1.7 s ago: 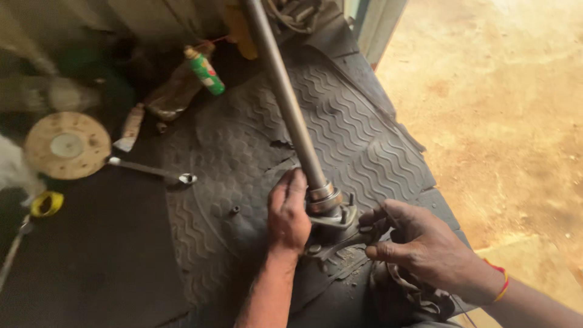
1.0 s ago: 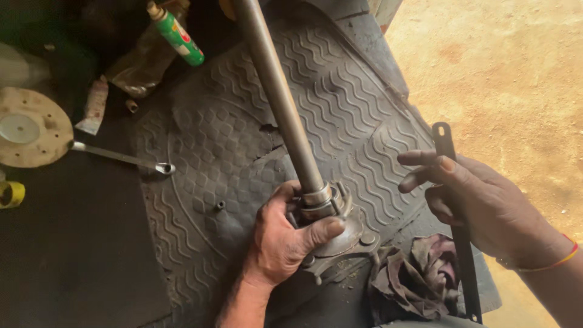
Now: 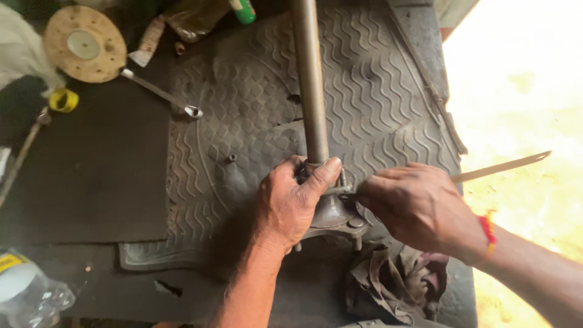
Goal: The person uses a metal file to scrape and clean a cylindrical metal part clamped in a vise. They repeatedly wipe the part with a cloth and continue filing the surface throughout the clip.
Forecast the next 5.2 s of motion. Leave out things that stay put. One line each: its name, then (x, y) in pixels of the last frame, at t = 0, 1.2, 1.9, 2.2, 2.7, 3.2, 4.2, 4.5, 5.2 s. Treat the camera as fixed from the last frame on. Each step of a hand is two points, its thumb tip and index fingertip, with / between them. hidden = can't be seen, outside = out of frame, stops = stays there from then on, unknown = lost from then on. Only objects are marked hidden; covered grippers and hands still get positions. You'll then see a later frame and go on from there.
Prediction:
steel axle shaft with flanged hub: (315, 128) (317, 132) (320, 115) (319, 124) (317, 128) (319, 122) (323, 121) (317, 121) (311, 123)
flat metal hacksaw blade: (460, 178) (465, 178) (462, 168) (456, 168) (446, 171) (465, 172) (492, 170) (483, 160) (440, 166)
left hand: (337, 163)/(324, 173) (336, 158)/(328, 174) (336, 156)/(333, 170) (332, 150)/(331, 166) (328, 153)/(328, 169) (332, 153)/(330, 168) (333, 150)/(332, 164) (326, 148)/(326, 161) (316, 146)/(325, 161)
right hand: (364, 201)/(363, 197) (363, 201)/(368, 202) (368, 207)/(374, 202) (369, 201)/(371, 195) (366, 200)/(366, 195) (378, 193)/(374, 185) (409, 211)/(384, 200) (396, 214)/(371, 202) (352, 223)/(326, 215)

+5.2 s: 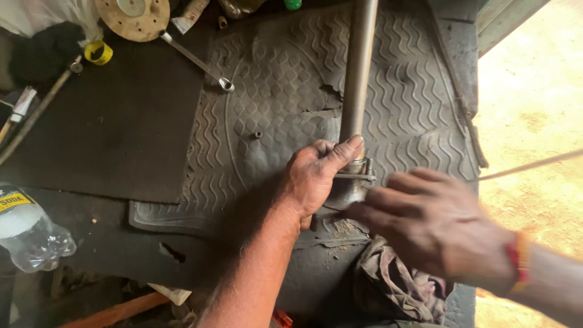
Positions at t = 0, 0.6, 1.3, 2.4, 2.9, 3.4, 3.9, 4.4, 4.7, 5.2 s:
flat metal hacksaw blade: (474, 180) (497, 180) (490, 193) (483, 194) (495, 200) outside (532, 194) (489, 177) (488, 180) (525, 268)
right hand: (372, 222)/(347, 209) (400, 216)/(370, 202) (387, 226)/(362, 206) (378, 234)/(351, 213) (390, 231)/(361, 207) (451, 216)/(429, 198) (426, 222)/(402, 198) (384, 213)/(357, 207) (393, 219)/(365, 204) (417, 290)/(395, 274)

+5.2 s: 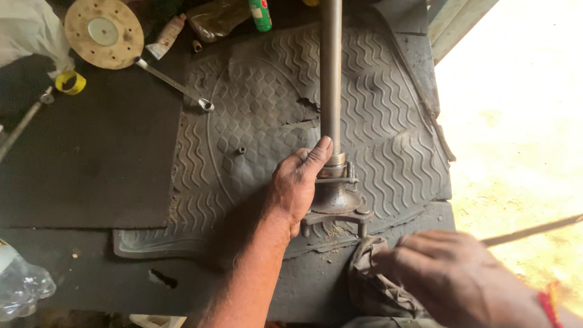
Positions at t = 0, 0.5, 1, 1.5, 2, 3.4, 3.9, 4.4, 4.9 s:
steel axle shaft with flanged hub: (331, 120) (330, 120) (330, 120) (330, 120) (341, 110) (339, 115) (350, 113) (332, 106) (328, 108)
flat metal hacksaw blade: (487, 242) (429, 290) (151, 265) (176, 236) (204, 205) stops
dirty cloth rag: (383, 282) (383, 282) (385, 282) (384, 283) (319, 170) (343, 172) (421, 182) (349, 185) (409, 198)
left hand: (326, 142)/(335, 162) (280, 252)/(291, 231) (11, 255)/(64, 244) (206, 157)/(185, 131) (329, 161)/(347, 160) (315, 168)/(332, 164) (319, 165)/(334, 164) (307, 160)/(320, 162) (313, 188)/(306, 159)
right hand: (401, 276)/(381, 264) (359, 306)/(342, 278) (378, 278)/(379, 261) (421, 298)/(415, 276) (292, 236)/(281, 203) (320, 234)/(303, 195) (435, 197)/(427, 178) (344, 221)/(343, 195) (451, 187)/(432, 179)

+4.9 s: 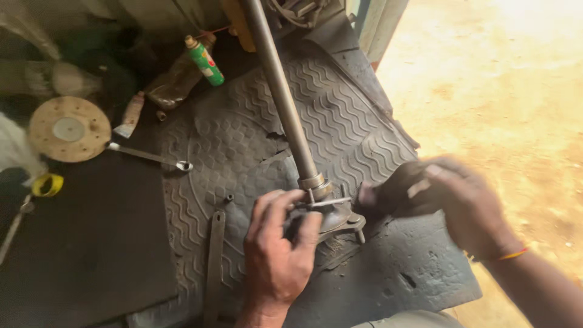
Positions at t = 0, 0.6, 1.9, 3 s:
steel axle shaft with flanged hub: (299, 146) (309, 145) (308, 145) (311, 133)
dirty cloth rag: (401, 193) (390, 216) (365, 186) (428, 240)
left hand: (311, 217)/(295, 194) (328, 208)/(318, 194) (325, 186)/(291, 164) (256, 55)/(271, 56)
right hand: (433, 170)/(415, 168) (409, 196)/(394, 192) (367, 210)/(350, 194) (435, 250)/(406, 248)

